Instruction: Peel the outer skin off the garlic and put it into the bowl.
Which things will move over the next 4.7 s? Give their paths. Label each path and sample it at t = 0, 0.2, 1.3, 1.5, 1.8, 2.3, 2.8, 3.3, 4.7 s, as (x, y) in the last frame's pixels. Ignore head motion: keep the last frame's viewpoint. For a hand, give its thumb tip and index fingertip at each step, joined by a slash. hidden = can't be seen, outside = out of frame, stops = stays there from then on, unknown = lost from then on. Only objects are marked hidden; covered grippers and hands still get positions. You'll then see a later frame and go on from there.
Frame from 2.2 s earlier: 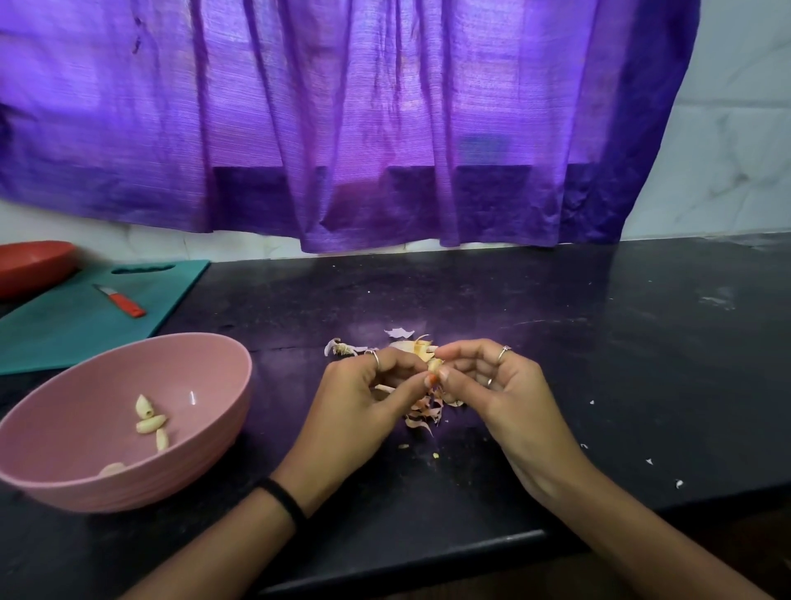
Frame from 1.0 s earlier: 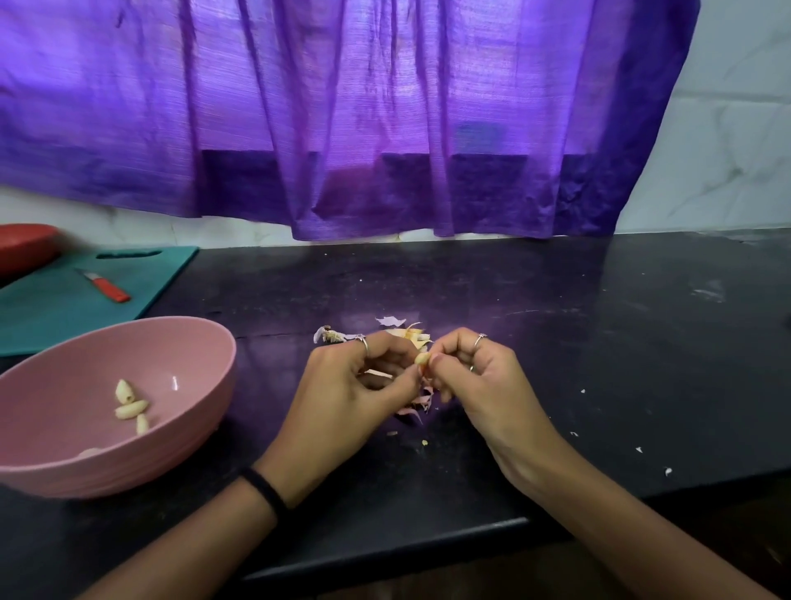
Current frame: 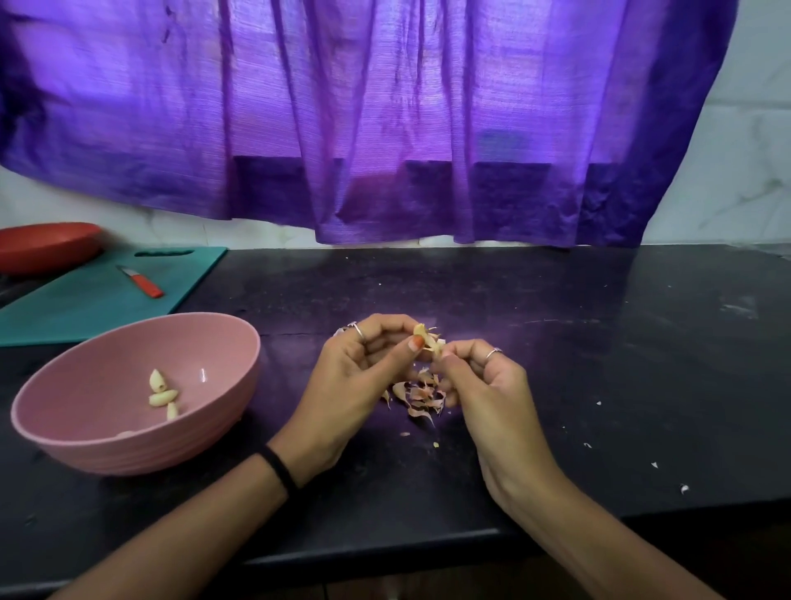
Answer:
garlic clove: (426, 339) (424, 341) (426, 354) (422, 358) (419, 358) (415, 362) (421, 353) (424, 350) (426, 360)
left hand: (421, 346)/(429, 331) (420, 346)/(428, 334) (422, 355)/(428, 349) (416, 356)/(427, 350) (415, 354)/(428, 346) (410, 359)/(427, 348) (416, 351)/(424, 345) (420, 357)/(430, 342) (423, 360)/(438, 358)
right hand: (437, 353)/(425, 356) (450, 338)/(420, 348) (422, 362)/(424, 372) (419, 365)/(422, 370) (417, 371)/(419, 369) (417, 379)/(418, 373) (427, 351)/(411, 369) (430, 354)/(430, 371) (429, 358)/(414, 364)

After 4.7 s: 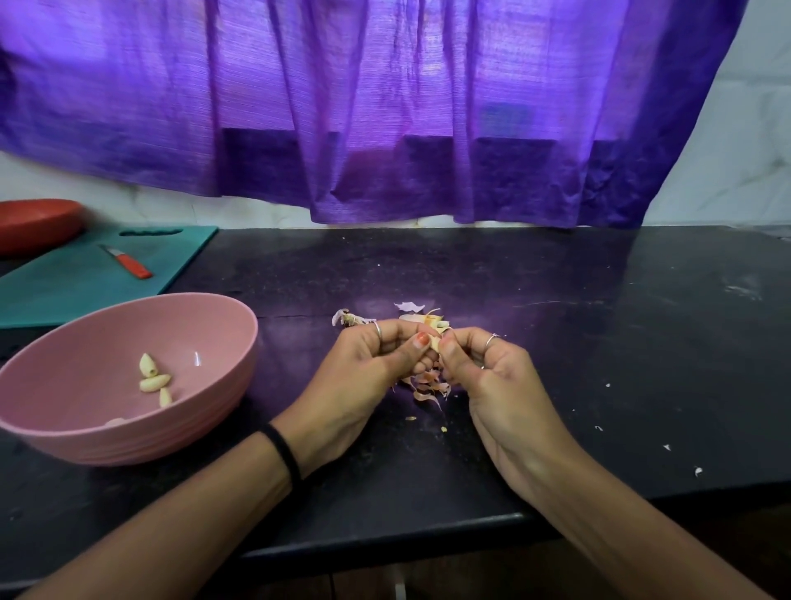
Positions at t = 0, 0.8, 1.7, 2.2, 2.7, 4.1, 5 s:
garlic clove: (434, 341) (440, 358) (428, 344) stops
left hand: (430, 341)/(447, 339) (435, 354)/(451, 362) (421, 343)/(434, 336) (422, 342)/(437, 336) (424, 338)/(446, 322) (435, 347)/(444, 324) (435, 354)/(440, 338)
right hand: (436, 339)/(420, 346) (444, 340)/(427, 351) (461, 340)/(450, 328) (446, 339)/(451, 338) (438, 342)/(431, 335) (449, 351)/(436, 342) (443, 341)/(428, 345)

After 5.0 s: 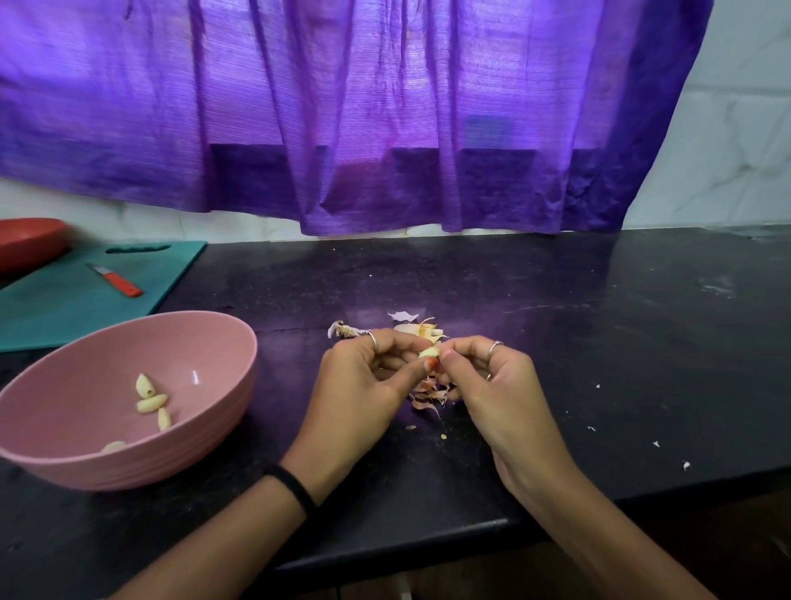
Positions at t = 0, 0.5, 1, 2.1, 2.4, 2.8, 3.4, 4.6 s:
garlic clove: (429, 353) (427, 358) (431, 358) (428, 354) (429, 351) (414, 339) (417, 343) (428, 356)
left hand: (432, 364)/(436, 348) (430, 367)/(436, 353) (431, 369)/(444, 351) (426, 360)/(437, 349) (425, 355)/(440, 341) (416, 344)/(432, 330) (419, 349)/(442, 327) (438, 366)/(447, 353)
right hand: (439, 350)/(425, 355) (440, 356)/(422, 364) (438, 352)/(420, 367) (434, 346)/(422, 361) (433, 349)/(421, 362) (442, 349)/(437, 360) (468, 333)/(445, 359) (439, 356)/(445, 314)

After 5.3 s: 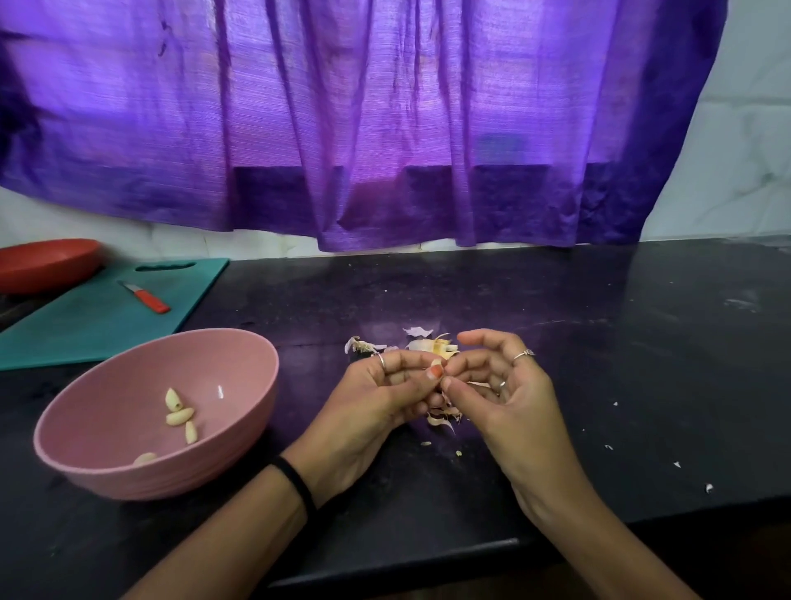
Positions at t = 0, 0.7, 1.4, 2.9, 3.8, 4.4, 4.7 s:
garlic clove: (436, 365) (431, 367) hidden (223, 426) stops
garlic clove: hidden hidden hidden (439, 346) (417, 368) (434, 366) (436, 363)
left hand: (444, 375)/(451, 366) (438, 383)/(443, 373) (199, 330)/(206, 334) (373, 365)/(380, 345) (405, 362)/(410, 346) (438, 368)/(436, 367) (436, 360)/(432, 360)
right hand: (439, 381)/(454, 338) (465, 365)/(477, 327) (469, 332)/(441, 358) (433, 341)/(415, 343) (415, 373)/(406, 367) (436, 378)/(431, 375) (437, 374)/(442, 376)

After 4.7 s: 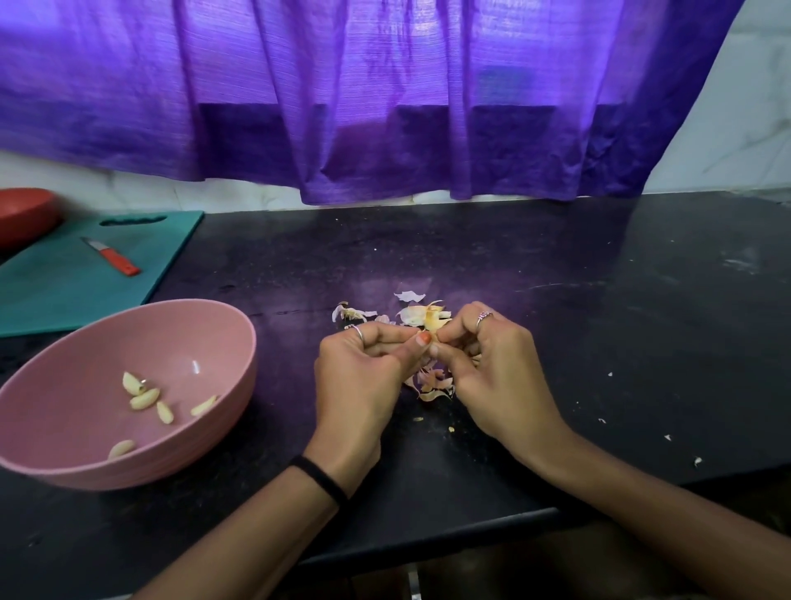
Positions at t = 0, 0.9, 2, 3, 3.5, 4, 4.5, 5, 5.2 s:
garlic clove: (430, 336) (456, 329) (499, 336) (487, 329) (465, 341) (460, 346) (459, 346) (455, 346) (465, 342)
left hand: (429, 334)/(425, 334) (435, 336)/(443, 338) (404, 301)/(393, 347) (454, 339)/(457, 337) (461, 350)/(471, 345) (453, 353)/(468, 356) (453, 351)/(476, 360) (445, 347)/(464, 348) (448, 345)/(460, 342)
right hand: (430, 346)/(436, 349) (459, 318)/(460, 320) (477, 325)/(508, 344) (481, 307)/(504, 336) (475, 333)/(459, 343) (467, 343)/(461, 356) (463, 339)/(462, 357) (460, 345)/(452, 347) (462, 344)/(457, 334)

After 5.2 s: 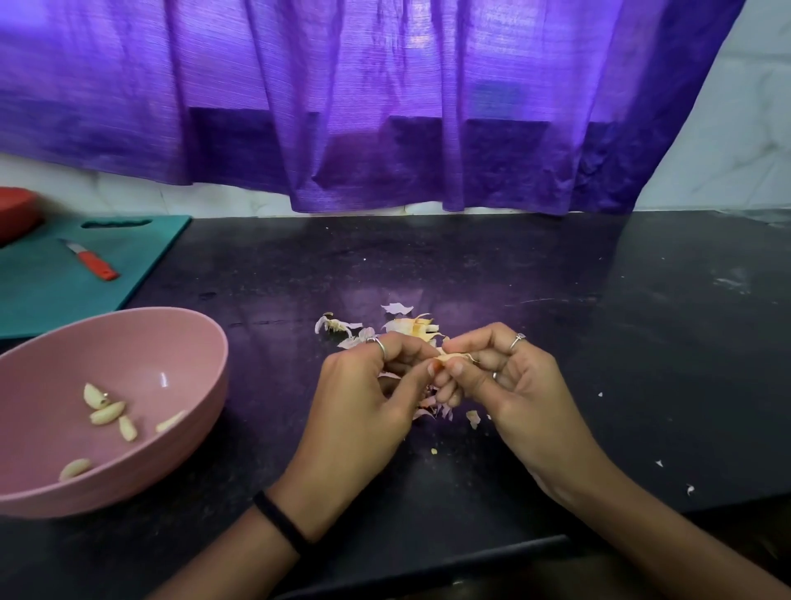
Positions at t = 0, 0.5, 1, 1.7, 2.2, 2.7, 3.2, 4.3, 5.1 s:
garlic clove: (450, 359) (448, 357) (444, 368) (453, 361) (464, 362) (468, 360) (464, 360) (471, 360) (419, 337)
left hand: (432, 361)/(444, 359) (430, 358)/(432, 363) (450, 373)/(452, 366) (441, 359)/(443, 373) (427, 342)/(430, 357) (472, 362)/(463, 386) (458, 361)/(449, 380) (469, 373)/(466, 399) (429, 334)/(408, 364)
right hand: (447, 361)/(442, 350) (445, 362)/(452, 364) (455, 369)/(445, 366) (463, 351)/(472, 366) (459, 368)/(472, 371) (494, 336)/(493, 361) (481, 348)/(490, 368) (501, 329)/(506, 353) (484, 346)/(486, 363)

